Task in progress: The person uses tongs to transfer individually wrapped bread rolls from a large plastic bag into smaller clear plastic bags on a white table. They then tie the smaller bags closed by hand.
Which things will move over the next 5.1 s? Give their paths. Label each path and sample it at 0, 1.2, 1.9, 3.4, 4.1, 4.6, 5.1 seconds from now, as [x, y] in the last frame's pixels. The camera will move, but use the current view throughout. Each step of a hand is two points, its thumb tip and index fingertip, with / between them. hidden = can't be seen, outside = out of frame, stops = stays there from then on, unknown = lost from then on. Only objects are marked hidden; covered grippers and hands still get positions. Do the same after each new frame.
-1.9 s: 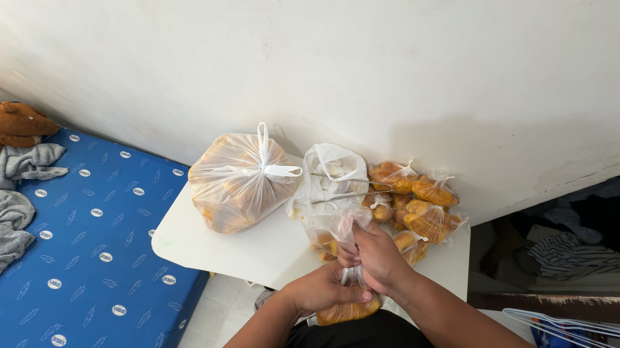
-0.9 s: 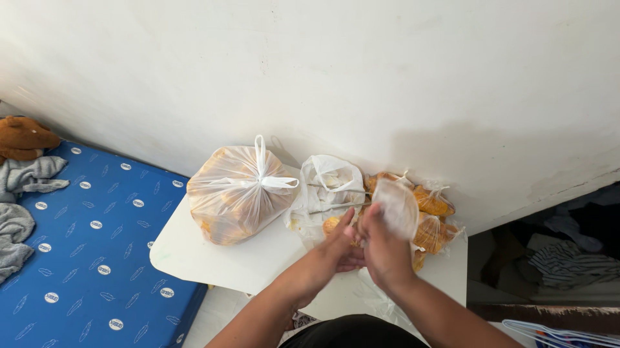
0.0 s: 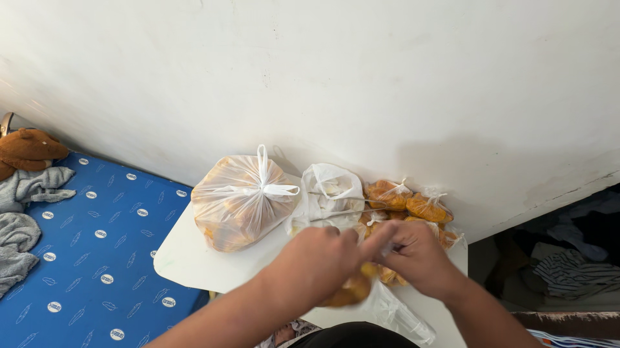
small clear bag of bread rolls: [351, 287] [363, 289] [361, 278] [363, 297] [365, 289] [369, 280] [415, 208]
small clear bag of bread rolls: [324, 236] [324, 236] [324, 236] [324, 236] [324, 236] [342, 240] [352, 243]
left hand: [346, 263]/[387, 220] [353, 270]/[355, 228] [348, 261]/[349, 217] [362, 272]/[358, 259] [357, 275]/[356, 264] [369, 248]/[370, 240] [351, 250]/[345, 215]
right hand: [368, 253]/[369, 255] [358, 266]/[372, 227] [361, 259]/[382, 238] [365, 268]/[357, 266] [362, 273]/[359, 269] [369, 261]/[367, 252] [437, 203]/[434, 195]

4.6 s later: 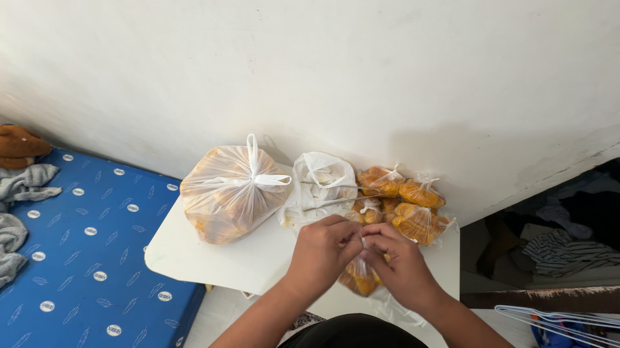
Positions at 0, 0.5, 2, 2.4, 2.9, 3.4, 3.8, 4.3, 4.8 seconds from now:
small clear bag of bread rolls: [361, 275] [407, 198] [415, 197] stops
small clear bag of bread rolls: [334, 236] [342, 241] [328, 246] [331, 244] [333, 262] [356, 284] [349, 288] [355, 293] [345, 300]
left hand: [361, 241]/[362, 232] [345, 242]/[338, 208] [297, 238]/[297, 225] [326, 226]/[330, 220] [339, 289]/[349, 234] [344, 267]/[357, 255] [339, 260]/[352, 255] [351, 271]/[360, 264] [362, 320]/[359, 299]
right hand: [363, 254]/[360, 244] [428, 191]/[425, 183] [360, 234]/[356, 227] [346, 232]/[345, 205] [331, 234]/[325, 233] [348, 224]/[337, 211] [388, 221]/[349, 229] [350, 256]/[342, 242] [346, 262]/[339, 263]

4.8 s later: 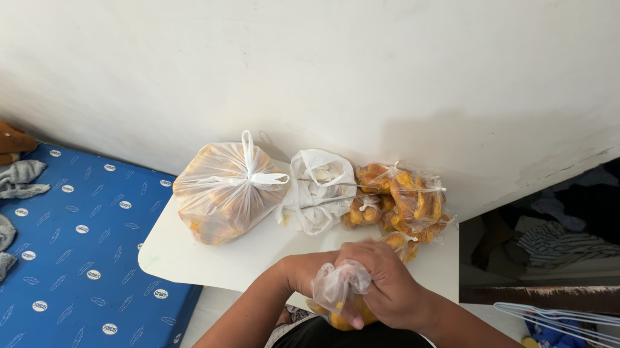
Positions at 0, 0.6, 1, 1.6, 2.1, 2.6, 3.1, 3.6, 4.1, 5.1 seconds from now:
small clear bag of bread rolls: [344, 309] [354, 312] [354, 321] [347, 295] [369, 253] [343, 193] [364, 240] [410, 316] [373, 288] [374, 273]
left hand: [362, 329]/[359, 305] [371, 305]/[380, 300] [380, 326]/[378, 314] [367, 290]/[370, 254] [349, 227]/[361, 222] [349, 236]/[362, 173] [372, 273]/[421, 282] [394, 300]/[416, 297] [361, 263]/[375, 231] [364, 262]/[366, 228]
right hand: [345, 270]/[338, 271] [373, 264]/[356, 242] [373, 261]/[370, 282] [367, 241]/[367, 259] [373, 243]/[357, 248] [351, 267]/[353, 256] [405, 257]/[407, 257] [393, 249]/[395, 246] [376, 265]/[396, 210] [372, 267]/[397, 245]

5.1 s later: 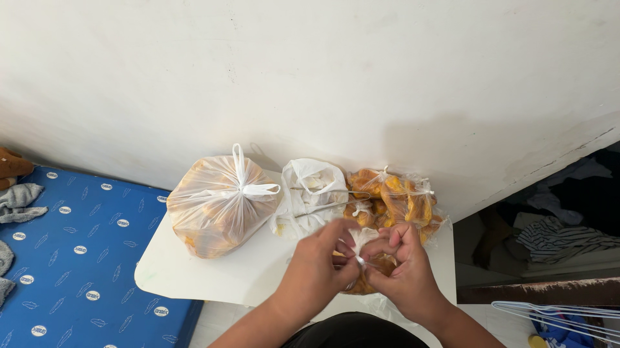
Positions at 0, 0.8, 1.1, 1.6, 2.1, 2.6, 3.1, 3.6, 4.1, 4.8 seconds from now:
small clear bag of bread rolls: [366, 274] [368, 284] [371, 283] [366, 283] [353, 283] [364, 262] [341, 239] [328, 236] [329, 245] [329, 245]
large white plastic bag of bread rolls: [221, 206] [221, 206] [221, 206] [221, 206] [221, 206] [221, 206] [221, 206] [221, 206] [214, 195] [212, 188]
empty crumpled white plastic bag: [312, 197] [312, 197] [312, 197] [312, 197] [312, 197] [312, 197] [312, 197] [312, 197] [312, 197] [299, 188]
metal tongs: [325, 197] [325, 197] [325, 197] [325, 197] [325, 197] [325, 197] [325, 197] [325, 197] [325, 197] [310, 191]
left hand: [355, 263]/[356, 230] [358, 271]/[357, 265] [361, 278]/[355, 275] [359, 269]/[357, 267] [357, 260]/[356, 253] [355, 243]/[345, 223] [350, 253]/[324, 235] [336, 268]/[318, 243] [249, 206]/[240, 189] [247, 191]/[249, 187]
right hand: [366, 268]/[388, 245] [372, 270]/[396, 249] [370, 269]/[395, 250] [369, 272]/[358, 246] [354, 275]/[358, 266] [373, 243]/[369, 240] [348, 231]/[353, 217] [325, 238]/[326, 220] [270, 199]/[272, 170] [320, 222]/[317, 170]

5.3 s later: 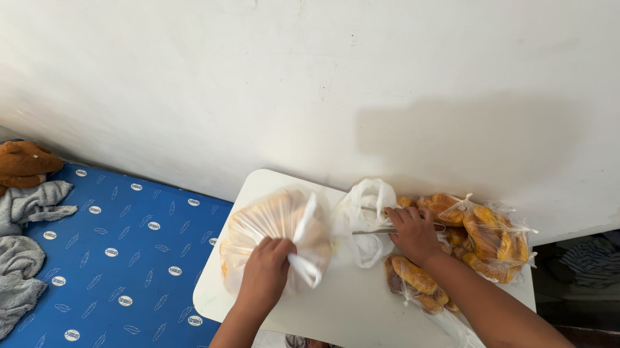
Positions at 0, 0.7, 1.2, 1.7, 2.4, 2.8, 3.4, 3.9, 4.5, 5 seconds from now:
large white plastic bag of bread rolls: [275, 242] [312, 293] [314, 292] [318, 289] [327, 302] [330, 312] [327, 304] [326, 313] [278, 271] [286, 270]
empty crumpled white plastic bag: [366, 220] [272, 183] [281, 204] [294, 195] stops
metal tongs: [382, 221] [299, 179] [302, 205] [311, 205] stops
left hand: [286, 261]/[291, 253] [359, 334]/[359, 331] [344, 326]/[351, 317] [353, 296]/[359, 284] [335, 275]/[343, 268] [338, 280]/[340, 275] [358, 313]/[350, 309] [309, 308]/[300, 309] [290, 279]/[282, 277] [280, 265]/[272, 289]
right hand: [392, 235]/[387, 209] [308, 199]/[317, 169] [314, 224]/[313, 193] [371, 260]/[364, 240] [361, 289]/[361, 282] [370, 299]/[368, 288] [372, 258]/[372, 253] [362, 223]/[362, 223] [324, 184]/[324, 184] [318, 225]/[331, 192]

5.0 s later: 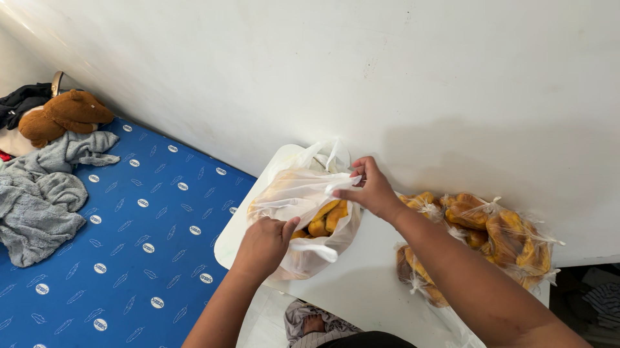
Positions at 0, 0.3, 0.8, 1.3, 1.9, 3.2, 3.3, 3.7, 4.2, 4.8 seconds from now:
small clear bag of bread rolls: [418, 275] [418, 275] [418, 275] [418, 275] [418, 275] [418, 275] [418, 275] [416, 270] [394, 231] [390, 185]
large white plastic bag of bread rolls: [304, 220] [306, 223] [306, 220] [302, 221] [301, 217] [293, 214] stops
roll of clear plastic bags: [453, 326] [453, 326] [453, 326] [453, 326] [453, 326] [453, 326] [453, 326] [448, 319] [444, 332] [441, 297]
left hand: [297, 220]/[285, 241] [278, 238]/[270, 210] [260, 230]/[245, 188] [247, 212]/[245, 201] [302, 244]/[296, 234] [344, 301]/[348, 277] [363, 304]/[368, 275] [400, 301]/[420, 257] [389, 239]/[370, 222] [392, 188]/[374, 166]
right hand: [337, 195]/[354, 168] [350, 181]/[355, 170] [358, 164]/[353, 162] [355, 152]/[359, 146] [329, 181]/[333, 183] [462, 261]/[469, 259] [453, 287]/[458, 287] [426, 332]/[439, 306] [427, 345]/[435, 322] [415, 296]/[417, 282]

